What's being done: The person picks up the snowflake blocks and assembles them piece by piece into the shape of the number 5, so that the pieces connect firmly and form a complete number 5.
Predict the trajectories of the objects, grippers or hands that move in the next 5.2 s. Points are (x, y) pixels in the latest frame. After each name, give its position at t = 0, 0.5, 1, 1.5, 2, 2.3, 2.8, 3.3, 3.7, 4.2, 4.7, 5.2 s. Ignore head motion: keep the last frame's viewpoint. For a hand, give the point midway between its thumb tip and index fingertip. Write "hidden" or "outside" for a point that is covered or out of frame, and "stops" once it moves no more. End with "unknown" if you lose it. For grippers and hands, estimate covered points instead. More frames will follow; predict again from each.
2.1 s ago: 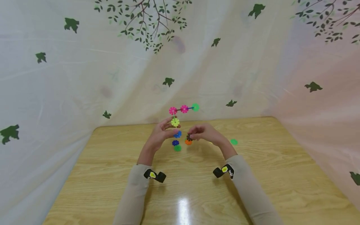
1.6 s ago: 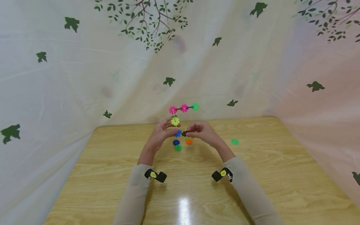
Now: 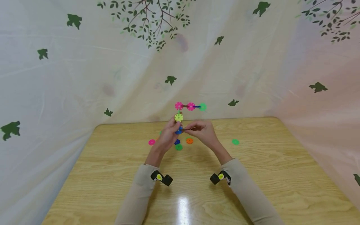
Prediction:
multicolored snowflake block assembly: (179, 117) (179, 117) (176, 120) (172, 120) stops
green snowflake block: (236, 142) (236, 142) (236, 142) (236, 142) (236, 142) (236, 142) (236, 141) (235, 141) (230, 140) (207, 134) (191, 128) (187, 128)
right hand: (186, 130) (186, 131) (186, 132) (197, 131) (223, 135) (231, 139) (235, 141) (235, 141) (229, 138) (206, 132) (192, 127) (188, 127)

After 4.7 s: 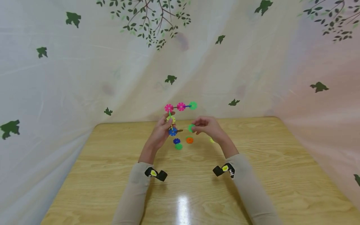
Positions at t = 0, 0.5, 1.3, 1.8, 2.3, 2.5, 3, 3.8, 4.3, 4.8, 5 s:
green snowflake block: (192, 128) (188, 128) (186, 129) (184, 129) (183, 127) (183, 128) (184, 128) (187, 126) (186, 128) (183, 125) (183, 125)
left hand: (174, 115) (175, 115) (174, 115) (172, 113) (171, 111) (171, 111) (172, 111) (185, 128) (184, 129) (180, 126) (180, 125)
right hand: (192, 127) (188, 127) (186, 128) (185, 128) (185, 126) (185, 126) (185, 127) (188, 125) (187, 126) (193, 130) (194, 134)

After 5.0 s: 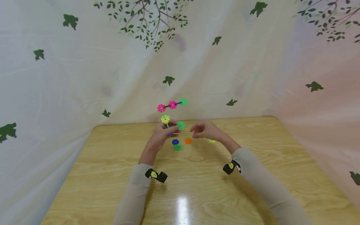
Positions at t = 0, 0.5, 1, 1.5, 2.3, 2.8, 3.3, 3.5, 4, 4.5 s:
orange snowflake block: (188, 141) (188, 141) (188, 141) (191, 142) (189, 129) (187, 125) stops
right hand: (192, 134) (190, 139) (188, 140) (191, 141) (189, 129) (188, 126) stops

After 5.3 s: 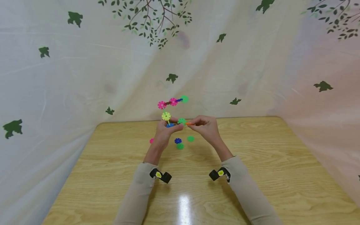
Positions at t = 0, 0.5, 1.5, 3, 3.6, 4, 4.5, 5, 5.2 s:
multicolored snowflake block assembly: (166, 116) (167, 116) (164, 115) (160, 114) stops
green snowflake block: (182, 122) (182, 121) (180, 121) (175, 119) stops
orange snowflake block: (189, 124) (189, 123) (187, 124) (181, 124) stops
green snowflake block: (191, 139) (191, 139) (191, 139) (191, 139) (190, 140) (191, 140) (190, 133) (190, 123) (190, 123)
left hand: (181, 124) (182, 124) (179, 123) (174, 122) stops
right hand: (188, 124) (189, 124) (187, 125) (190, 138) (191, 139) (192, 140) (191, 132) (192, 122) (191, 122)

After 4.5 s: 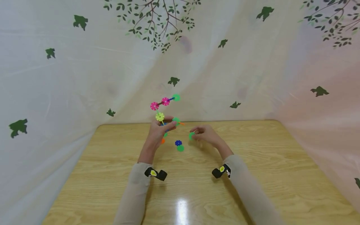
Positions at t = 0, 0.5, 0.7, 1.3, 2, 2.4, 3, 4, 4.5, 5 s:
multicolored snowflake block assembly: (160, 117) (161, 118) (161, 118) (160, 117) (159, 117) (160, 117) (161, 117) (163, 118) (162, 120) (165, 142)
green snowflake block: (176, 121) (177, 122) (177, 123) (175, 122) (175, 121) (176, 121) (176, 122) (177, 122) (178, 123) (178, 137)
orange snowflake block: (182, 124) (184, 125) (184, 125) (182, 124) (182, 123) (182, 123) (182, 125) (184, 127) (184, 125) (184, 135)
green snowflake block: (192, 136) (192, 125) (192, 125) (191, 125) (190, 123) (189, 125) (189, 126) (189, 128) (190, 126) (190, 133)
left hand: (175, 121) (177, 123) (176, 123) (175, 119) (174, 120) (175, 120) (178, 123) (179, 124) (174, 117) (153, 110)
right hand: (192, 134) (193, 124) (193, 124) (192, 125) (191, 123) (189, 125) (189, 127) (189, 129) (190, 127) (189, 134)

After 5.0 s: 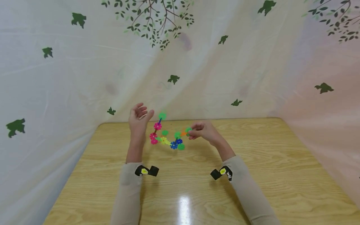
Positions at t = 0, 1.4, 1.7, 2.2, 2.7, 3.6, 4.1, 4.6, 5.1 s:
multicolored snowflake block assembly: (165, 141) (165, 150) (165, 152) (165, 152) (167, 152) (172, 155) stops
brown snowflake block: (176, 141) (172, 142) (172, 143) (173, 144) (175, 145) (180, 146) stops
green snowflake block: (178, 136) (170, 138) (169, 139) (170, 140) (173, 140) (177, 141) stops
green snowflake block: (189, 131) (174, 127) (174, 128) (176, 128) (178, 129) (182, 130) stops
green snowflake block: (182, 147) (182, 147) (182, 147) (183, 147) (189, 138) (189, 127) stops
left hand: (152, 108) (174, 130) (174, 130) (175, 131) (177, 131) (182, 132) stops
right hand: (189, 132) (183, 144) (181, 147) (184, 148) (189, 136) (190, 127) stops

